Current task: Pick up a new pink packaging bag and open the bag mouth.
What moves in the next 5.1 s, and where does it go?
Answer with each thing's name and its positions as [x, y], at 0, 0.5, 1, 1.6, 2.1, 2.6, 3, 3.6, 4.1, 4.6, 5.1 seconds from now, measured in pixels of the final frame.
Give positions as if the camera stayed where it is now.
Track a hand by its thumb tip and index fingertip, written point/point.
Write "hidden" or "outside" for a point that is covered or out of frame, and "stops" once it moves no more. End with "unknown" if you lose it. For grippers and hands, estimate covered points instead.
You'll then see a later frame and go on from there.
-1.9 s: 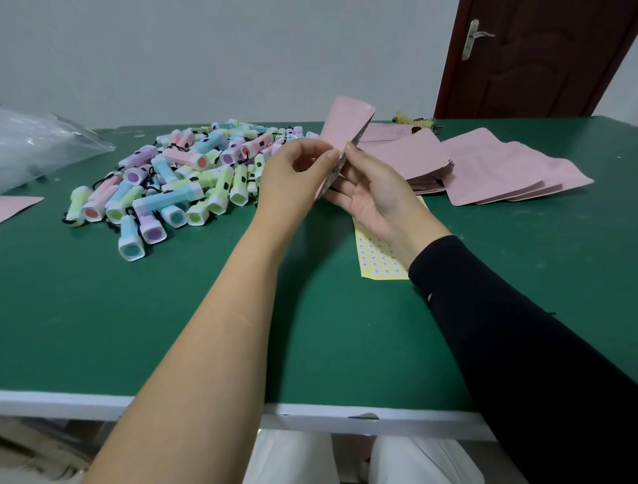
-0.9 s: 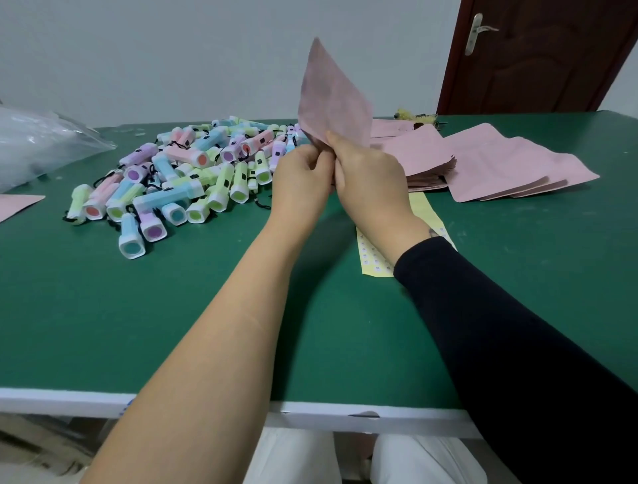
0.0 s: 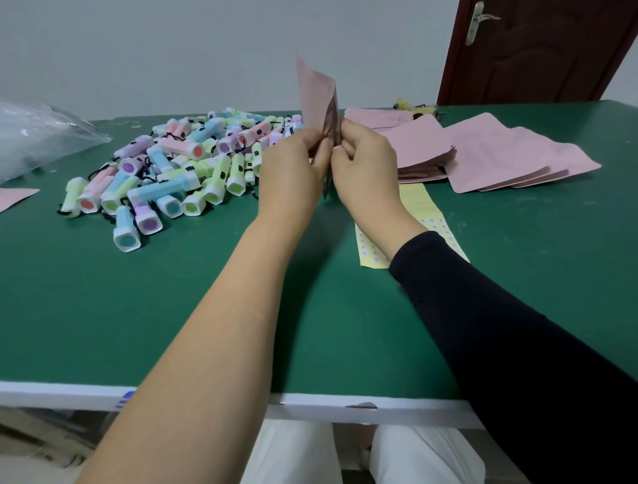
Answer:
pink packaging bag: [319, 108] [305, 124] [296, 127] [292, 129] [323, 134] [333, 133] [327, 135] [331, 103] [330, 134] [321, 132] [281, 121]
left hand: [322, 139]/[331, 153] [319, 148]/[318, 166] [317, 155]/[315, 174] [329, 154]/[329, 161] [314, 181]/[333, 147] [306, 168]/[315, 119] [290, 179]/[297, 131] [305, 151]/[294, 92] [329, 173]/[340, 153] [316, 107]/[362, 129] [312, 120]/[319, 125]
right hand: [344, 152]/[318, 132] [345, 152]/[327, 151] [336, 161]/[334, 165] [348, 166]/[343, 143] [339, 179]/[333, 129] [353, 162]/[337, 131] [368, 172]/[343, 147] [360, 157]/[340, 129] [361, 158]/[341, 103] [359, 164]/[331, 97] [312, 120]/[298, 150]

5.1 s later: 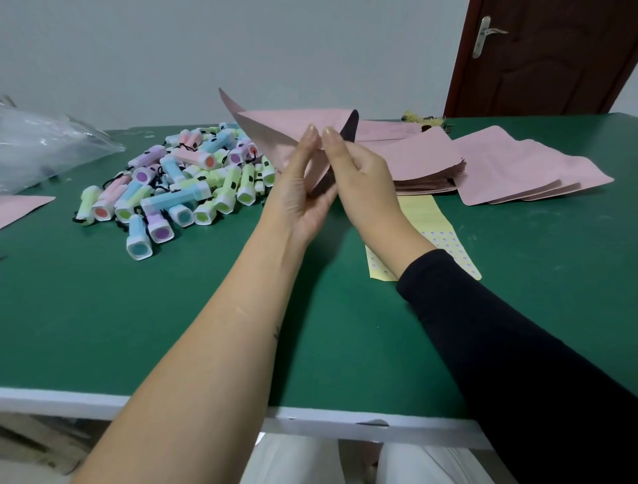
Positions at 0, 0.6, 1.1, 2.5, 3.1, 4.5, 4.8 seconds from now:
pink packaging bag: [294, 135] [304, 137] [324, 157] [330, 158] [343, 146] [305, 145] [312, 142]
left hand: [324, 134]/[331, 138] [334, 137]/[337, 150] [270, 173]/[266, 178] [252, 184]/[246, 179] [258, 168]/[251, 178] [337, 142]/[346, 156] [336, 143]/[355, 152]
right hand: [325, 134]/[310, 163] [342, 157]/[333, 163] [396, 149]/[385, 172] [395, 149]/[404, 160] [399, 145]/[385, 168] [343, 173]/[336, 188] [331, 173]/[333, 183]

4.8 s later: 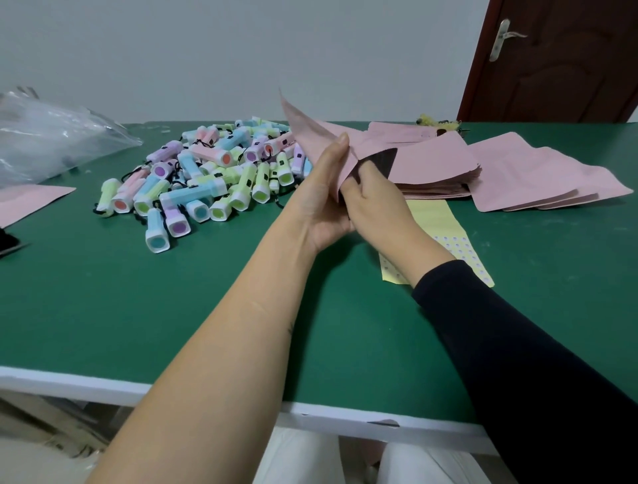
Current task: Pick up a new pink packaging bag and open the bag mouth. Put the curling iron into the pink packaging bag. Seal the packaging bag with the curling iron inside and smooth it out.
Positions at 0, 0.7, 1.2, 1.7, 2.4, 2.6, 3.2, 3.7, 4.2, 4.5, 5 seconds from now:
pink packaging bag: [329, 145] [344, 152] [254, 137] [265, 142] [271, 139] [279, 141] [316, 139] [344, 126] [357, 152] [353, 188] [350, 190]
purple mini flashlight-shaped curling iron: [337, 181] [337, 181] [337, 181] [333, 183] [327, 186] [359, 129] [322, 170] [342, 157] hidden hidden hidden
left hand: [353, 146]/[372, 155] [343, 141]/[377, 161] [231, 118]/[286, 138] [227, 121]/[291, 128] [230, 119]/[297, 128] [241, 119]/[304, 128] [280, 112]/[350, 120] [278, 92]/[397, 116] [312, 133]/[305, 137] [330, 167]/[332, 169] [335, 172]/[334, 174]
right hand: [347, 176]/[348, 185] [337, 197]/[337, 205] [355, 183]/[335, 174] [306, 184]/[309, 176] [322, 179]/[320, 180] [370, 115]/[381, 97] [337, 148]/[331, 145] [383, 161]/[373, 144] [394, 142]/[390, 144] [367, 163]/[368, 161] [356, 173]/[358, 172]

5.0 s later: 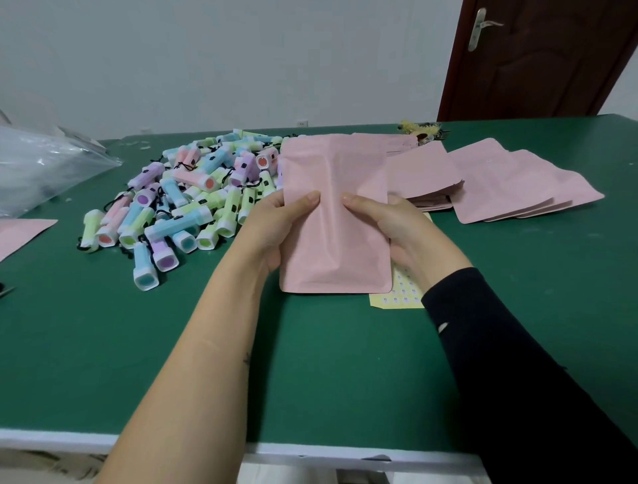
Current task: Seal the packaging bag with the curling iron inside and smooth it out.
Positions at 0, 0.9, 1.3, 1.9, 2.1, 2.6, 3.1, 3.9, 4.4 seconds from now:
pink packaging bag: [335, 215] [349, 178] [320, 200] [338, 223] [338, 225] [337, 230] [331, 227] [333, 244] [341, 243]
left hand: [319, 198]/[318, 197] [338, 182]/[322, 156] [310, 198]/[324, 197] [324, 213]/[331, 212] [329, 201]/[333, 208] [330, 207]/[329, 213] [322, 202]/[319, 202] [317, 202]/[310, 192] [297, 196]/[295, 191]
right hand: [340, 199]/[342, 197] [353, 168]/[348, 166] [342, 185]/[355, 174] [337, 202]/[344, 200] [340, 202]/[343, 199] [337, 207]/[343, 205] [326, 200]/[331, 205] [328, 226]/[339, 223] [343, 227]/[354, 228]

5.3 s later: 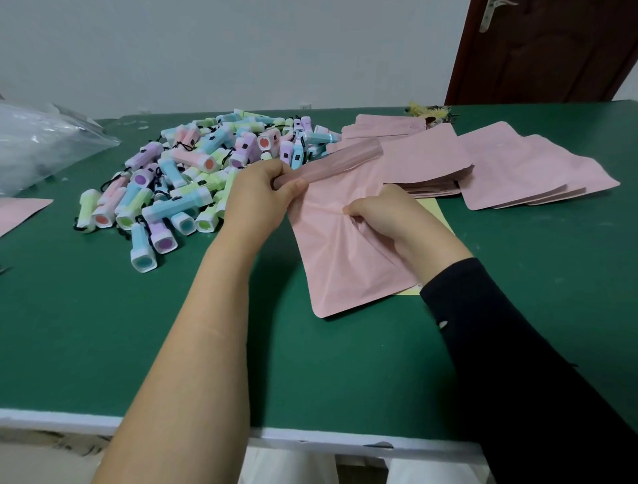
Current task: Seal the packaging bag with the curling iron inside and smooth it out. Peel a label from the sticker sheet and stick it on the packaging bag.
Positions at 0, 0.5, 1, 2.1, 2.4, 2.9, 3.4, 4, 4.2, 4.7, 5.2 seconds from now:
pink packaging bag: [345, 230] [345, 233] [346, 239] [336, 263] [341, 266] [350, 242] [340, 239] [323, 222] [335, 194] [304, 218] [283, 221]
left hand: [301, 179]/[293, 189] [305, 179]/[304, 183] [318, 179]/[312, 185] [326, 178]/[318, 193] [338, 181]/[331, 190] [304, 178]/[290, 196] [313, 168]/[316, 174] [277, 154]/[288, 167] [305, 181]/[307, 182] [286, 183]/[283, 162] [404, 248]/[393, 226]
right hand: [350, 211]/[365, 211] [348, 214]/[351, 219] [345, 222]/[341, 220] [326, 215]/[326, 216] [341, 182]/[342, 187] [378, 161]/[377, 169] [363, 162]/[365, 183] [345, 193]/[344, 198] [362, 176]/[366, 194] [388, 192]/[387, 180] [405, 235]/[396, 221]

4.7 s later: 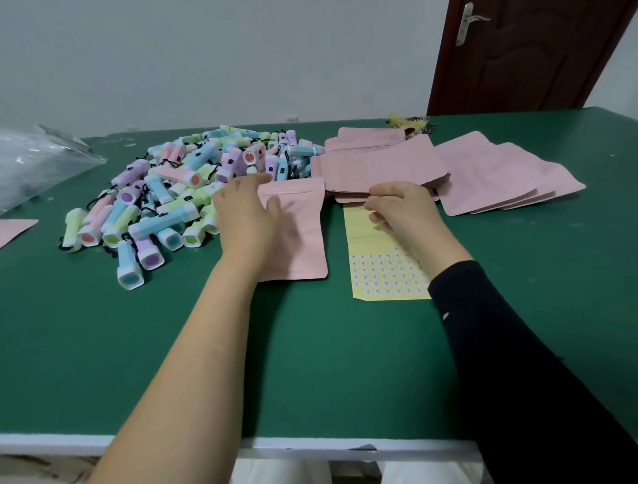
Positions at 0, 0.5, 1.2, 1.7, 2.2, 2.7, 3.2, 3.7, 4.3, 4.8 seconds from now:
pink packaging bag: [289, 230] [268, 234] [268, 234] [268, 234] [248, 236] [276, 220] [297, 189] [311, 160] [311, 211] [306, 228]
small round sticker label: hidden hidden [391, 239] [389, 245] [379, 208] [294, 204] [330, 174] [318, 172] [350, 172] [336, 192]
left hand: [270, 197]/[266, 177] [386, 255]/[376, 234] [369, 240]/[370, 238] [369, 239]/[369, 238] [310, 193]/[316, 181] [245, 207]/[229, 183] [285, 183]/[288, 191] [299, 159]/[291, 149] [292, 194]/[313, 194] [282, 195]/[298, 190]
right hand: [368, 202]/[367, 191] [386, 242]/[378, 229] [388, 245]/[386, 237] [386, 244]/[390, 238] [379, 204]/[378, 206] [297, 210]/[296, 208] [329, 183]/[328, 180] [317, 183]/[315, 175] [346, 178]/[346, 177] [340, 192]/[333, 197]

